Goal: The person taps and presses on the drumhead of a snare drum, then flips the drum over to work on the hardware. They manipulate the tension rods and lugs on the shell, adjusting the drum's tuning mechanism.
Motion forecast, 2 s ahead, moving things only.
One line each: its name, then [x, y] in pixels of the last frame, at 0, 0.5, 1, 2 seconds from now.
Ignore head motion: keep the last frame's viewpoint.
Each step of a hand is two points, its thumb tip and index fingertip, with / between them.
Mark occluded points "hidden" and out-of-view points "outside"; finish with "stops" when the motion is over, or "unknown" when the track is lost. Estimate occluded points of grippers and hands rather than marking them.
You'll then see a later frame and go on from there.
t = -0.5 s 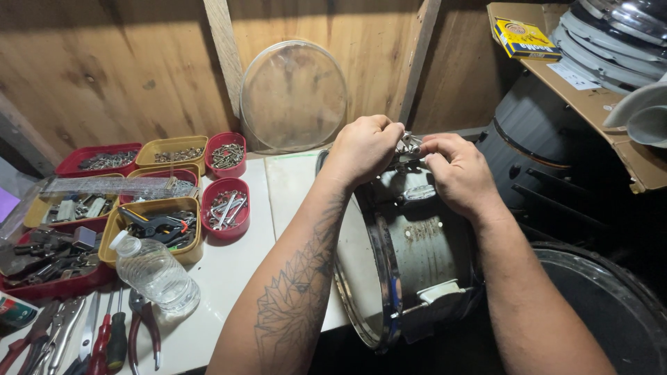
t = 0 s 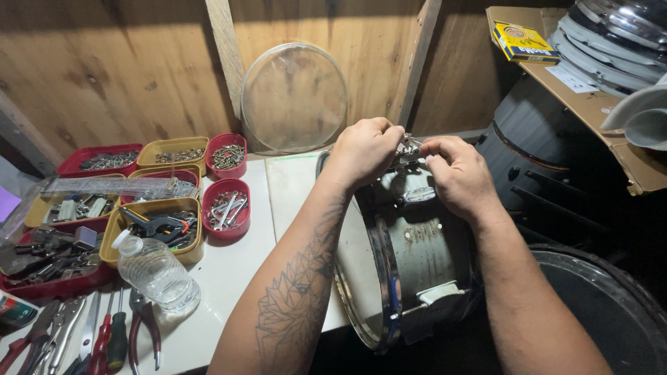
left hand: [400, 130]/[399, 140] [396, 129]/[401, 129] [398, 128]/[405, 128] [413, 143]/[409, 140]

